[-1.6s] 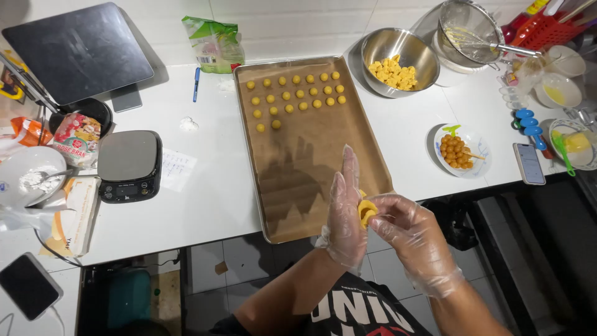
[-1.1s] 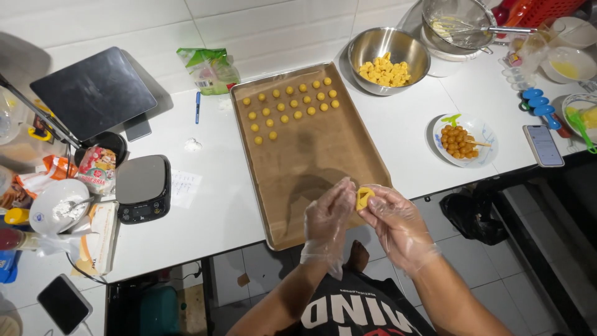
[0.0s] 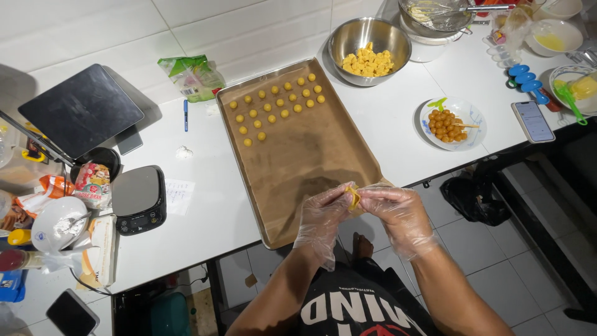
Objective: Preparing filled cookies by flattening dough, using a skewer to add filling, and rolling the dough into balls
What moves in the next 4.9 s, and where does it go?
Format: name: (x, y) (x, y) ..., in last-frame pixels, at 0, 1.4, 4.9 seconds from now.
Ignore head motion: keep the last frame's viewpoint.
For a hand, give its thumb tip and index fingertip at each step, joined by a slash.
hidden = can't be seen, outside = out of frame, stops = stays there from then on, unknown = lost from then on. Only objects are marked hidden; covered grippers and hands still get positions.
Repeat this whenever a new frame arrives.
filled yellow dough ball: (353, 196) (398, 138) hidden
left hand: (352, 194)/(348, 183) (399, 146)/(380, 117) (411, 131)/(409, 127)
right hand: (358, 201)/(360, 191) (402, 144)/(401, 130) (456, 150)/(450, 133)

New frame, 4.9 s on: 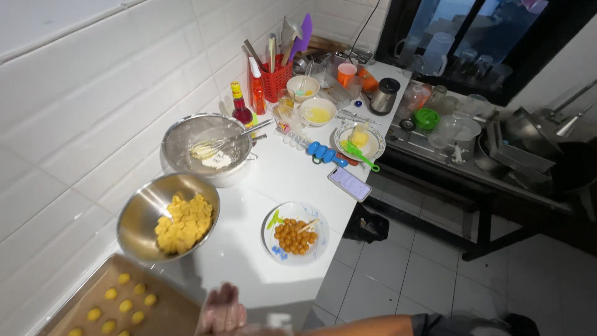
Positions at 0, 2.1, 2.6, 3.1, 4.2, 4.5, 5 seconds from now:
left hand: (260, 295)/(256, 291) outside outside outside outside outside outside

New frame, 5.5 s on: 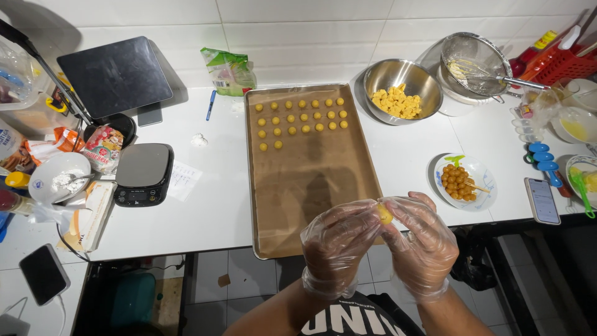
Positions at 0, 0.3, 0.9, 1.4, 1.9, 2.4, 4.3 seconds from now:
left hand: (384, 219)/(376, 213) (384, 221)/(374, 210) (375, 222)/(372, 202) (382, 228)/(374, 211) (381, 220)/(374, 209) (351, 210)/(364, 181) (336, 164)/(395, 153)
right hand: (379, 222)/(390, 209) (380, 218)/(387, 212) (381, 219)/(389, 210) (382, 229)/(395, 209) (384, 225)/(397, 198) (380, 225)/(394, 205) (372, 263)/(348, 181)

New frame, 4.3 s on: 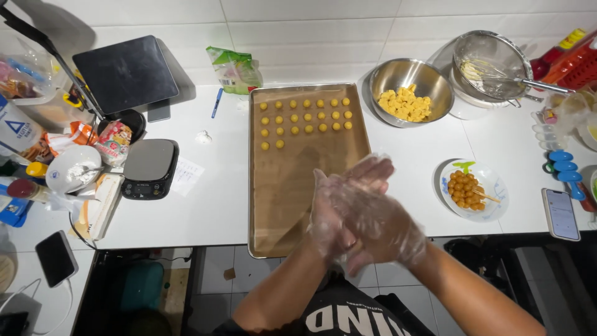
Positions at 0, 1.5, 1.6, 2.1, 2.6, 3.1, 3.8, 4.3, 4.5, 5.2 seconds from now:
filled yellow dough ball: hidden (373, 221) (374, 222) (328, 202) (260, 184) (224, 175) (219, 174) (214, 181) (226, 192) (233, 191)
left hand: (320, 170)/(383, 161) (345, 173)/(381, 146) (341, 170)/(380, 148) (311, 158)/(338, 151) (252, 143)/(275, 125) (208, 141)/(242, 118) (207, 125)/(258, 117) (206, 130)/(262, 121) (211, 133)/(280, 131) (213, 140)/(272, 140)
right hand: (345, 275)/(326, 189) (379, 227)/(356, 200) (387, 234)/(358, 211) (322, 217)/(324, 189) (267, 198)/(265, 172) (214, 220)/(245, 172) (229, 188)/(222, 171) (229, 199)/(243, 163) (230, 201)/(235, 180) (234, 208)/(238, 180)

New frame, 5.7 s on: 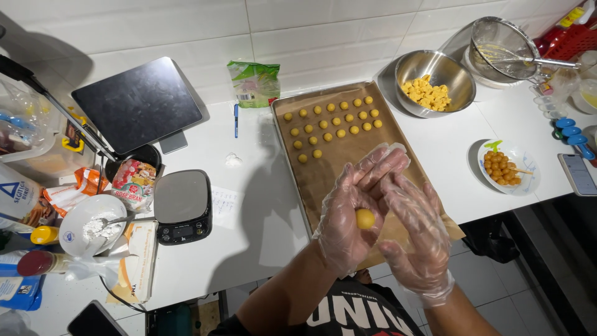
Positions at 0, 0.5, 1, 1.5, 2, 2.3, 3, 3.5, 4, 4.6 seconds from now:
filled yellow dough ball: (365, 218) (385, 216) (377, 211) (387, 215) (392, 234) (375, 230) (368, 229) (360, 227) (360, 213) hidden
left hand: (347, 165)/(387, 147) (346, 161)/(394, 147) (358, 169)/(385, 145) (359, 178)/(389, 147) (347, 179)/(409, 170) (339, 182)/(393, 169) (330, 188)/(370, 162) (340, 185)/(369, 161) (328, 185)/(358, 153) (324, 177)/(337, 154)
right hand: (374, 242)/(384, 200) (373, 230)/(380, 201) (388, 244)/(403, 197) (399, 236)/(399, 192) (390, 254)/(375, 223) (381, 252)/(374, 205) (362, 242)/(362, 211) (392, 273)/(382, 210) (385, 241)/(382, 195) (352, 218)/(339, 198)

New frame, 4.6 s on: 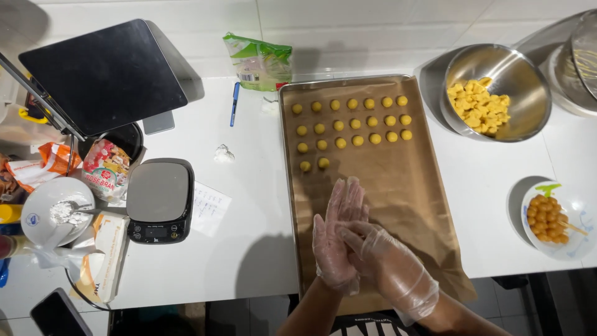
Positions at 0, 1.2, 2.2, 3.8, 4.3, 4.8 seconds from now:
left hand: (316, 216)/(340, 183) (211, 267)/(227, 233) (201, 278)/(217, 243) (229, 264)/(236, 220) unknown
right hand: (343, 258)/(333, 231) (344, 167)/(336, 153) (335, 178)/(342, 147) (479, 101)/(477, 98) (481, 100)/(478, 97) (564, 174)/(555, 160)

